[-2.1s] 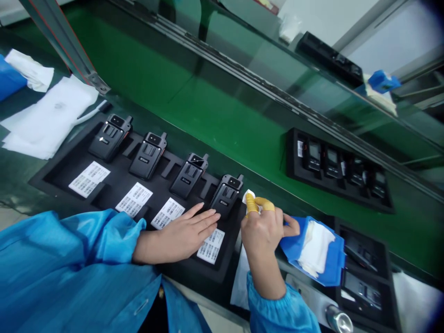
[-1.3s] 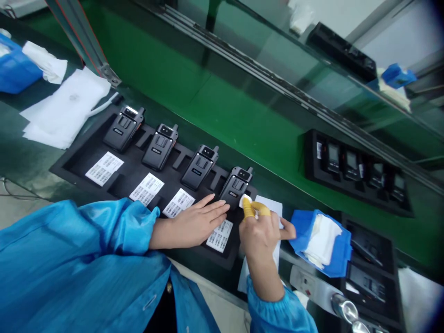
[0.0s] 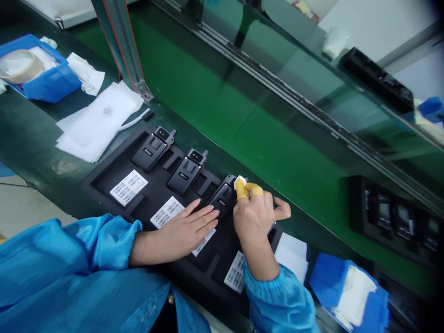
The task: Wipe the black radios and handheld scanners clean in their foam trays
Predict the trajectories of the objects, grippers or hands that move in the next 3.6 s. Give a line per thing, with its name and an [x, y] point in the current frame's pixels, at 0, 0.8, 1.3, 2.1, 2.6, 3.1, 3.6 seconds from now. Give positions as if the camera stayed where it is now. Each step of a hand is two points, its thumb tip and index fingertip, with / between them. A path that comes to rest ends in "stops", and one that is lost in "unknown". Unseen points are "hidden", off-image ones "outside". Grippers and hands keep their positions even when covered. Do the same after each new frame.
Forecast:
small white wipe: [240, 182] [221, 203] [231, 193] [191, 159] [197, 177] [188, 186] [165, 142]
left hand: [206, 236]/[218, 223] [205, 235]/[215, 225] [192, 235]/[202, 221] [169, 212]/[177, 197] [169, 214]/[178, 199] [167, 214]/[175, 201] [133, 190]/[141, 176]
right hand: [246, 195]/[241, 202] [229, 219]/[223, 220] [236, 214]/[231, 217] [199, 170]/[196, 176] [204, 190]/[197, 185] [198, 195]/[191, 191] [174, 153]/[172, 158]

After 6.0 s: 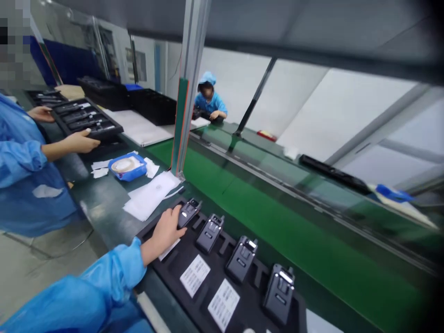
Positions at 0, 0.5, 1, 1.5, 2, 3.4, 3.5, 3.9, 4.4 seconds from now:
black handheld radio: [187, 213] [193, 212] [194, 206] [196, 201] stops
black handheld radio: [210, 233] [210, 233] [210, 233] [210, 233] [218, 232] [220, 222] stops
black handheld radio: [280, 292] [280, 292] [280, 292] [280, 292] [287, 295] [290, 290] [290, 290] [290, 294] [293, 289]
left hand: [187, 227]/[182, 206] [191, 207]/[194, 208] [187, 208]/[188, 211] [199, 226]/[193, 208] [219, 256]/[209, 220] [204, 224]/[207, 227] [204, 226]/[205, 228] [203, 236]/[200, 229] [206, 248]/[203, 235]

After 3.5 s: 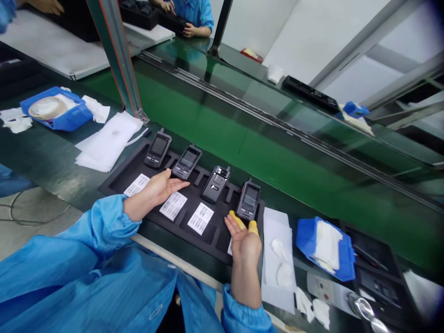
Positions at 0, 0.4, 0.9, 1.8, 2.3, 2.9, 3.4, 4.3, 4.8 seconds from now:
small white wipe: [285, 276] [285, 276] [285, 276] [285, 276] [285, 276] [316, 273] [355, 278] [254, 194] [247, 188]
left hand: [170, 170]/[174, 172] [169, 179]/[167, 174] [171, 188]/[169, 178] [178, 193]/[176, 181] [203, 203]/[200, 189] [232, 227]/[231, 214] [235, 244]/[245, 240] [243, 254]/[246, 227] [243, 253]/[245, 227]
right hand: [250, 219]/[246, 214] [241, 221]/[259, 220] [202, 196]/[230, 191] [219, 196]/[217, 195] [248, 218]/[248, 205] [333, 294]/[329, 285] [362, 290]/[363, 283] [266, 207]/[256, 207] [259, 200]/[250, 198]

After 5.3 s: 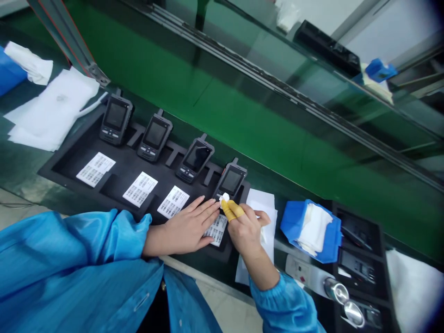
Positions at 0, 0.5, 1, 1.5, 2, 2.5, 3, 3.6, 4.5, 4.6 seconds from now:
small white wipe: [224, 199] [218, 191] [231, 177] [219, 181] [181, 170] [190, 174] [206, 155] [193, 156] [191, 182] [188, 188]
left hand: [214, 239]/[221, 212] [211, 237]/[216, 212] [208, 235]/[217, 211] [194, 227]/[201, 208] [175, 209]/[181, 188] stops
right hand: [237, 214]/[223, 209] [226, 203]/[217, 197] [244, 188]/[234, 186] [231, 198]/[218, 186] [187, 179]/[179, 175] [199, 185]/[189, 179] [213, 167]/[205, 166] [199, 166]/[193, 167] [201, 199]/[189, 194] [199, 203]/[187, 196]

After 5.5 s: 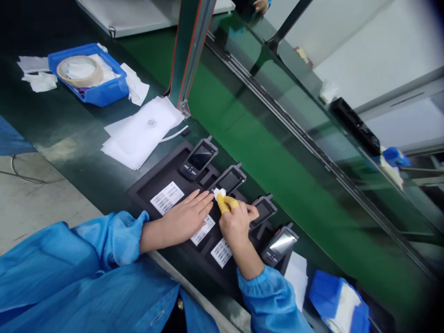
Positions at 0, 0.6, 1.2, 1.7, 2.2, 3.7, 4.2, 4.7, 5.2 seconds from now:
small white wipe: [219, 193] [221, 177] [221, 195] [220, 179] [229, 187] [187, 163] [185, 162] [202, 164] [203, 140]
left hand: [207, 220]/[214, 204] [206, 219]/[214, 205] [206, 220]/[214, 204] [206, 221]/[213, 205] [206, 219]/[211, 202] [182, 200]/[185, 190] stops
right hand: [230, 208]/[220, 201] [228, 191]/[221, 190] [230, 217]/[220, 208] [228, 192]/[220, 189] [240, 201]/[231, 196] [195, 172]/[191, 171] [194, 169]/[188, 167] [210, 177]/[202, 174] [211, 149]/[207, 150]

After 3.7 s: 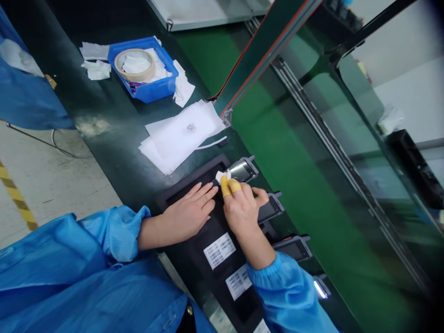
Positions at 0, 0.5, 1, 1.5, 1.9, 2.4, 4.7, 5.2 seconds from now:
small white wipe: [222, 177] [221, 176] [238, 180] [246, 156] [242, 159] [242, 168] outside outside
left hand: [209, 215]/[214, 205] [209, 216]/[213, 204] [210, 214]/[213, 204] [209, 215]/[211, 204] [209, 214]/[212, 205] [229, 226]/[232, 202] unknown
right hand: [230, 189]/[224, 186] [230, 186]/[223, 181] [244, 198]/[235, 192] [255, 169]/[248, 167] [253, 174]/[246, 179] [256, 182]/[246, 179] outside outside

